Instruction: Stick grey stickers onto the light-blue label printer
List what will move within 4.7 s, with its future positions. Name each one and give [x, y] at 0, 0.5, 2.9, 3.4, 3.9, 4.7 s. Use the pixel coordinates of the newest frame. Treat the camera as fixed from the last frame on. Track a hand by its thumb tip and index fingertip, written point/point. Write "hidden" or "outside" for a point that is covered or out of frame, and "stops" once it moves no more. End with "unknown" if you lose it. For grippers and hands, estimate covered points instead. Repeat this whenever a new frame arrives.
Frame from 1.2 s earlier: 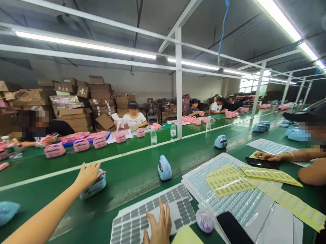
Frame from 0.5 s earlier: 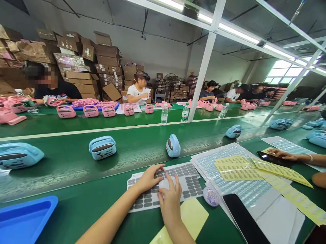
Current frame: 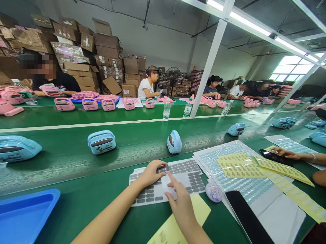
light-blue label printer: [174, 142] [174, 142] [145, 213] [147, 218] stops
grey oblong sticker: [161, 169] [159, 179] [150, 211] stops
left hand: [166, 173]/[168, 165] [169, 180]/[169, 165] [142, 188]/[139, 191] [142, 187]/[140, 191] [143, 189]/[141, 193] [143, 190]/[140, 194]
right hand: [171, 190]/[167, 173] [165, 201]/[160, 184] [156, 201]/[157, 209] stops

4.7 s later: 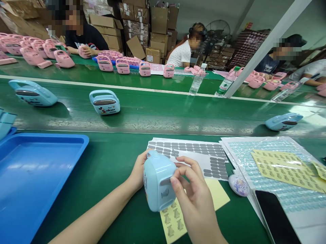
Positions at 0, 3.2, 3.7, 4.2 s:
grey oblong sticker: [166, 181] [158, 173] [156, 171] hidden
right hand: [175, 174]/[172, 185] [159, 193]/[168, 165] [161, 188]/[168, 165] [184, 158]/[179, 155]

